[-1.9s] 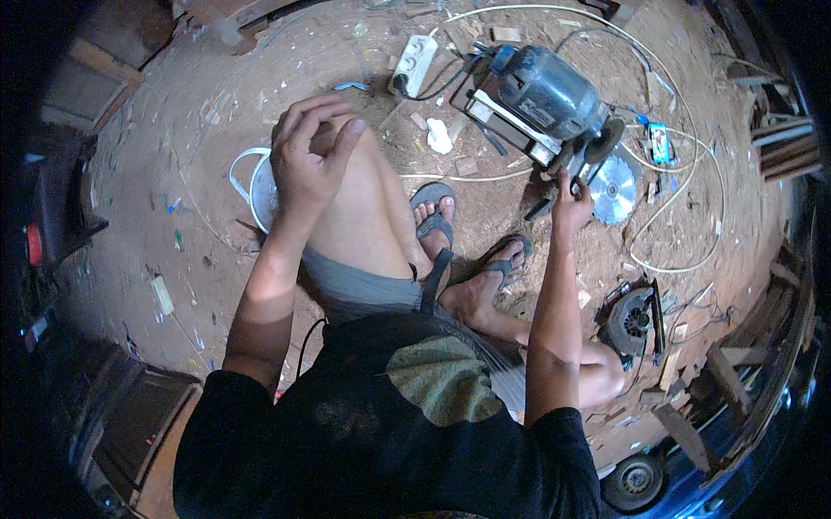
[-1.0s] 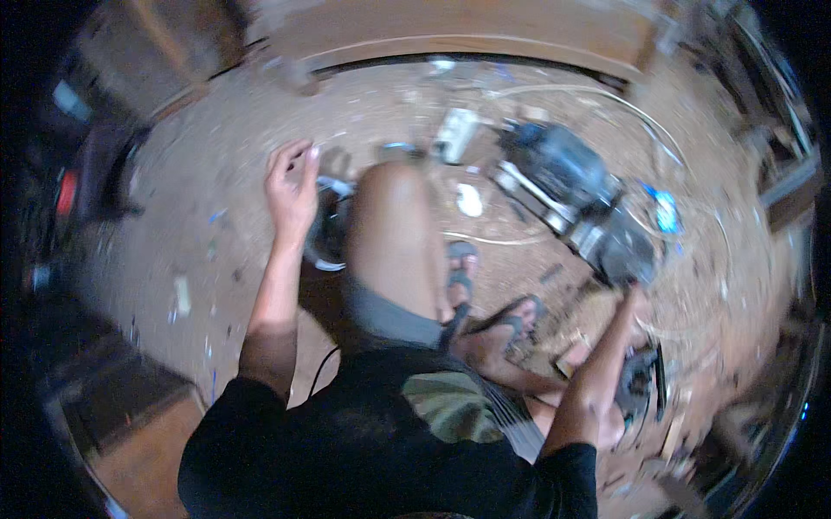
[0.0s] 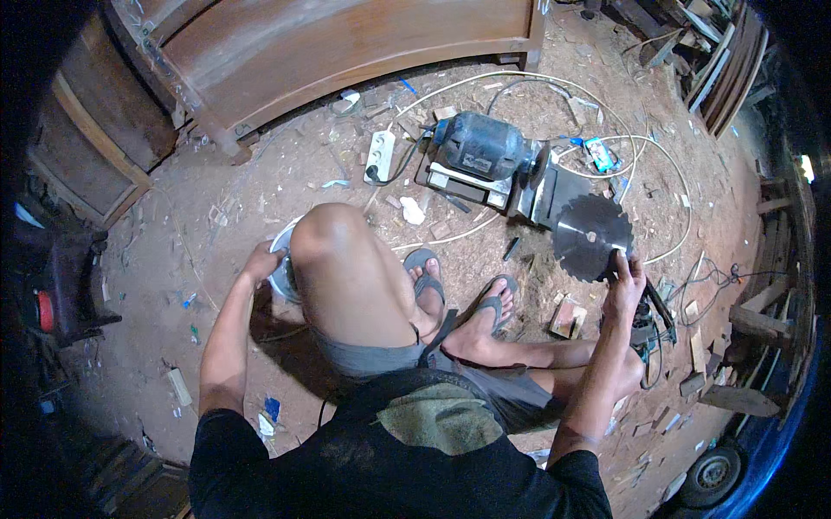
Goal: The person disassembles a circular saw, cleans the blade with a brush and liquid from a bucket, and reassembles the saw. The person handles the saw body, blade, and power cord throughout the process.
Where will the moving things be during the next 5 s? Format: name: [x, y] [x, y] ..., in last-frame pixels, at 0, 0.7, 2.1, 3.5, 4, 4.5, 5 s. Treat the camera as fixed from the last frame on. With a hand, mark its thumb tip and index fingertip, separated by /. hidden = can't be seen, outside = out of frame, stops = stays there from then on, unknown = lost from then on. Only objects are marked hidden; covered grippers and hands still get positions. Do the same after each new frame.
circular saw blade: [592, 237] [572, 237] [565, 229] [255, 148] [259, 154] [254, 157] [262, 177]
white plastic bucket: [286, 262] [346, 198] stops
white power strip: [379, 157] [379, 157] [351, 122] [329, 125] stops
left hand: [285, 252]/[291, 247] [315, 201]/[309, 201] [348, 124]/[340, 118] [231, 139]/[233, 140] [237, 139]/[242, 141] [229, 146]/[243, 145] [234, 162]/[254, 165]
right hand: [621, 253]/[622, 248] [604, 253]/[604, 249] [593, 248]/[596, 246] [341, 187]/[337, 184] [348, 212]/[354, 208] [343, 200]/[347, 199] [326, 203]/[330, 207]

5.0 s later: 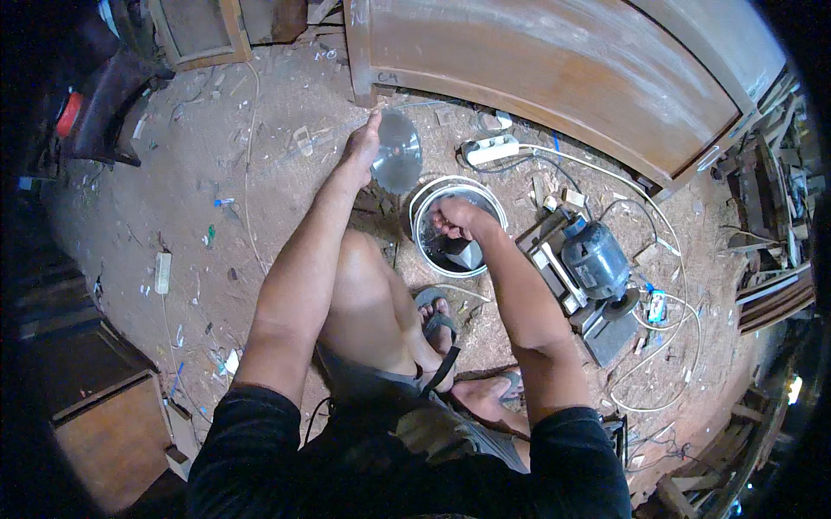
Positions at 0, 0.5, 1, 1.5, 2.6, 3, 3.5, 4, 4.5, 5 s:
circular saw blade: [396, 151] [386, 159] [399, 148] [402, 180] [408, 159] [415, 165] [434, 171] [416, 175] [422, 157] [423, 171]
left hand: [375, 113]/[389, 127] [364, 123]/[371, 128] [361, 127]/[368, 131] [396, 132]/[393, 125] [389, 133]/[387, 127] [393, 148]/[397, 134] [401, 154]/[408, 142] [411, 157]/[415, 146] [406, 154]/[405, 123] [400, 159]/[402, 128]
right hand: [434, 212]/[437, 220] [442, 173]/[437, 189] [432, 221]/[430, 221] [438, 115]/[421, 122] [448, 204]/[449, 210] [472, 187]/[466, 197] [484, 171]/[480, 174] [457, 201]/[452, 208] [457, 195]/[454, 208] [475, 156]/[471, 158]

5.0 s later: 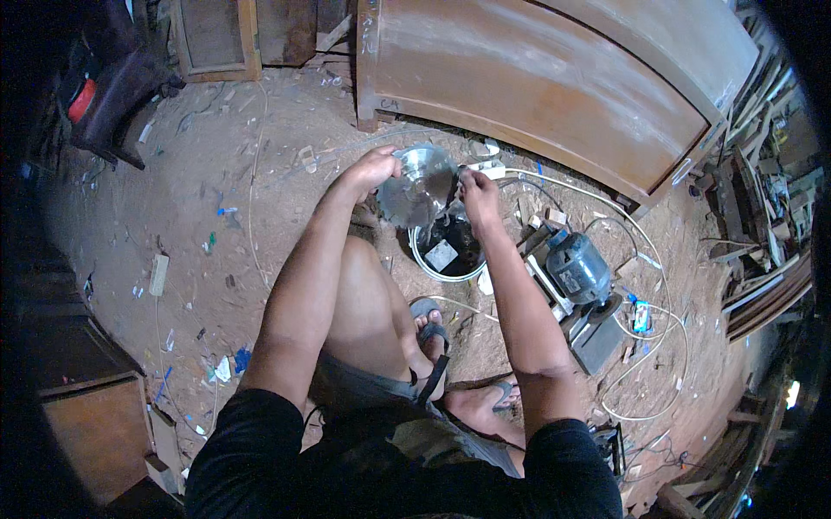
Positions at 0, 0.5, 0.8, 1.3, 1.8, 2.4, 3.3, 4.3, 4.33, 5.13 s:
circular saw blade: [417, 186] [414, 187] [419, 173] [419, 181] [403, 176] [410, 180] [412, 182] [411, 176] [417, 179] [420, 197]
left hand: [397, 174]/[398, 148] [407, 176]/[408, 161] [407, 168]/[406, 145] [409, 176]/[408, 156] [392, 172]/[389, 152] [402, 172]/[391, 148] [402, 176]/[402, 157] [386, 154]/[390, 155] [388, 154]/[392, 155] [402, 164]/[403, 168]
right hand: [463, 173]/[459, 176] [450, 213]/[443, 212] [437, 222]/[440, 220] [468, 165]/[444, 175] [453, 193]/[456, 196] [446, 236]/[439, 233] [453, 177]/[441, 195] [449, 232]/[450, 227] [448, 232]/[450, 229] [433, 131]/[423, 145]

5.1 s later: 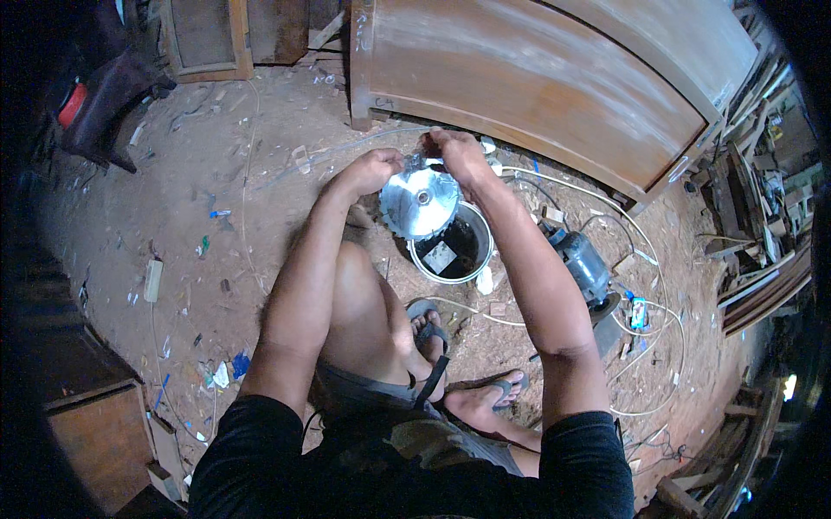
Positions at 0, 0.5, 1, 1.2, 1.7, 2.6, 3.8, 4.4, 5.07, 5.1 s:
circular saw blade: [421, 199] [414, 180] [405, 179] [400, 165] [401, 166] [413, 172] [409, 178] [413, 185] [411, 178] [412, 178]
left hand: [402, 165]/[403, 168] [391, 155]/[391, 148] [404, 156]/[397, 152] [390, 148]/[383, 140] [381, 152]/[380, 148] [399, 158]/[397, 144] [396, 162]/[395, 151] [398, 162]/[402, 155] [397, 159]/[398, 150] [403, 159]/[405, 150]
right hand: [435, 132]/[424, 146] [455, 175]/[452, 176] [457, 192]/[458, 195] [437, 225]/[441, 230] [439, 189]/[432, 196] [448, 225]/[446, 232] [454, 205]/[450, 212] [467, 162]/[464, 166] [438, 226]/[442, 224] [442, 226]/[447, 223]

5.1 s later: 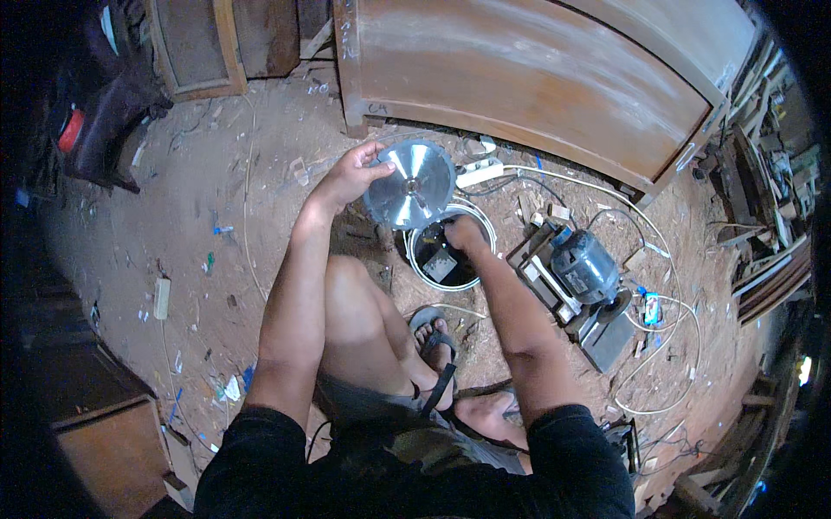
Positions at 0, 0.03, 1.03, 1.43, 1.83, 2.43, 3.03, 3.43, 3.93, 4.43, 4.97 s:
circular saw blade: [410, 186] [411, 185] [408, 201] [396, 176] [384, 148] [385, 210] [454, 194] [408, 201] [414, 226] [415, 227] [379, 209]
left hand: [394, 167]/[396, 157] [401, 166]/[403, 156] [391, 179]/[395, 169] [385, 174]/[382, 165] [373, 182]/[367, 157] [356, 134]/[348, 121] [432, 164]/[432, 154] [396, 173]/[397, 167] [406, 196]/[405, 200] [406, 194]/[407, 198] [380, 178]/[369, 166]
right hand: [445, 231]/[450, 228] [450, 231]/[455, 227] [450, 172]/[450, 176] [438, 167]/[430, 187] [391, 154]/[402, 157] [404, 203]/[409, 198] [506, 198]/[508, 200] [444, 226]/[448, 232] [453, 204]/[444, 209] [441, 200]/[443, 202] [452, 198]/[451, 201]

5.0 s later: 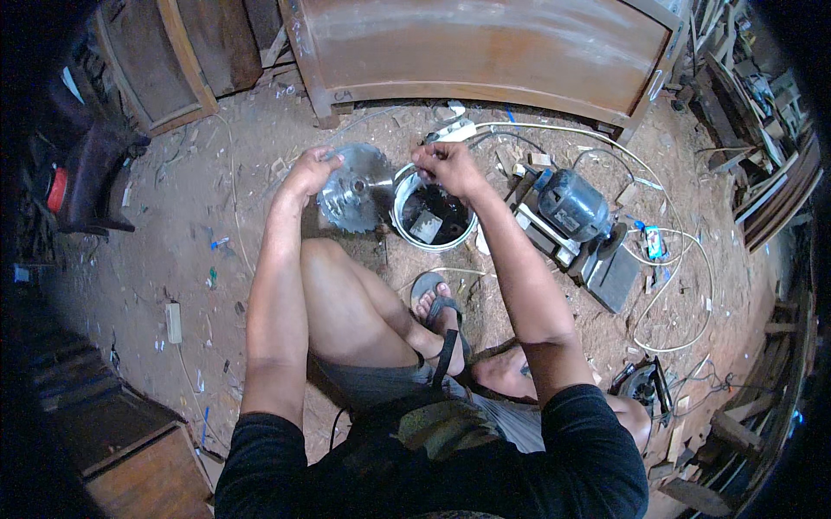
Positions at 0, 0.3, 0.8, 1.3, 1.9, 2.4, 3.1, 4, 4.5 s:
circular saw blade: [357, 187] [271, 164] [233, 198] [271, 177] [285, 182] [250, 182] [279, 157] [230, 155] [565, 194]
left hand: [351, 158]/[340, 150] [241, 148]/[228, 148] [202, 191]/[192, 188] [231, 165]/[236, 159] [241, 163]/[246, 154] [215, 169]/[217, 162] [241, 156]/[245, 155] [199, 170]/[193, 169] [537, 150]/[535, 138]
right hand: [421, 159]/[421, 163] [359, 118]/[358, 122] [305, 223]/[296, 207] [340, 179]/[345, 179] [340, 102]/[345, 106] [336, 226]/[336, 207] [331, 191]/[338, 167] [316, 225]/[320, 198] [612, 175]/[601, 156]

